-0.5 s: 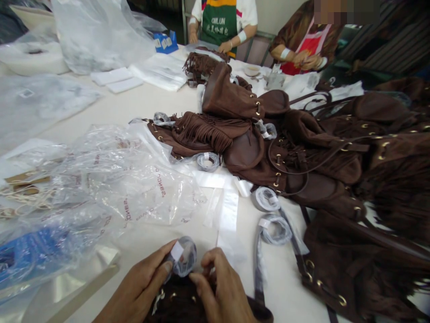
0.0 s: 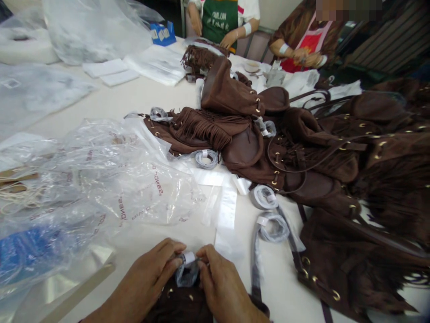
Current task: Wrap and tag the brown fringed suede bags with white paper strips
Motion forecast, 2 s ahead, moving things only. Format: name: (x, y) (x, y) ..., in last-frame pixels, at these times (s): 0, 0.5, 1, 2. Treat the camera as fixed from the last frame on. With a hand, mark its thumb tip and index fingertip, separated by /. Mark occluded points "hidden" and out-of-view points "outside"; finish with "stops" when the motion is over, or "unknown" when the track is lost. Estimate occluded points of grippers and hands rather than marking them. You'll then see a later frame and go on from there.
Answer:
coiled strap in plastic wrap: (187, 270) (184, 268) (189, 285) hidden
left hand: (182, 259)/(188, 254) (180, 268)/(185, 258) (185, 278)/(190, 286) (179, 305)/(188, 280)
right hand: (201, 264)/(196, 264) (197, 316)/(191, 303) (187, 319)/(195, 309) (201, 311)/(191, 300)

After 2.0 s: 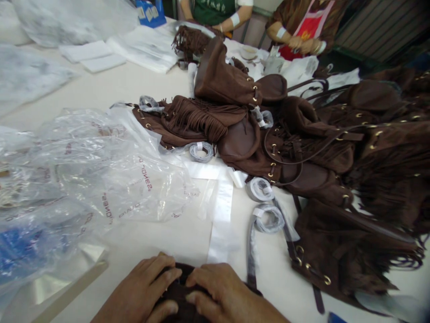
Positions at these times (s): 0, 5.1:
brown fringed suede bag: (181, 301) (213, 322)
right hand: (197, 304)/(187, 295) (212, 322)/outside

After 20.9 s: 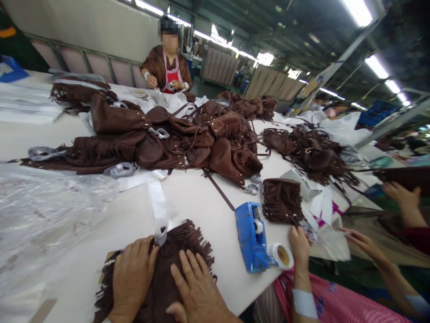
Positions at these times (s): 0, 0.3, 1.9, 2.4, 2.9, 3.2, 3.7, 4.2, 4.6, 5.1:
brown fringed suede bag: (161, 278) (161, 287) hidden hidden (165, 286) (161, 287) (161, 285) (160, 284) (162, 289) (165, 295)
white paper strip: hidden hidden hidden hidden outside outside outside (197, 315) (196, 322) outside
right hand: (170, 310)/(171, 265) (172, 310)/(173, 267) (199, 306)/(207, 300) (298, 238)/(295, 231) (210, 287)/(208, 286) (204, 306)/(205, 302) (214, 294)/(214, 291) (229, 300)/(223, 277) (217, 303)/(214, 283) (199, 318)/(205, 297)

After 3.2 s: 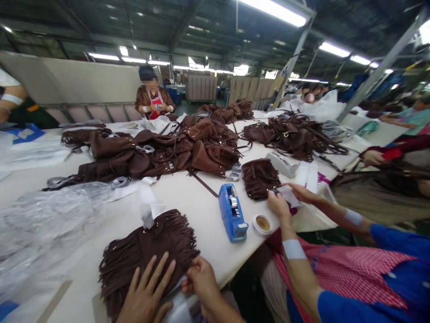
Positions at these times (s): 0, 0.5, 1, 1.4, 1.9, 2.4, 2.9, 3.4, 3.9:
white paper strip: (177, 301) (180, 290) (182, 280) (181, 285) (164, 295) (152, 307) (172, 301) (174, 309) (176, 298)
right hand: (184, 270)/(188, 269) (196, 262)/(196, 260) (202, 257)/(193, 239) (191, 261)/(191, 249) (178, 275)/(185, 261) (172, 282)/(179, 266) (179, 275)/(185, 259) (193, 270)/(186, 253) (190, 262)/(177, 254)

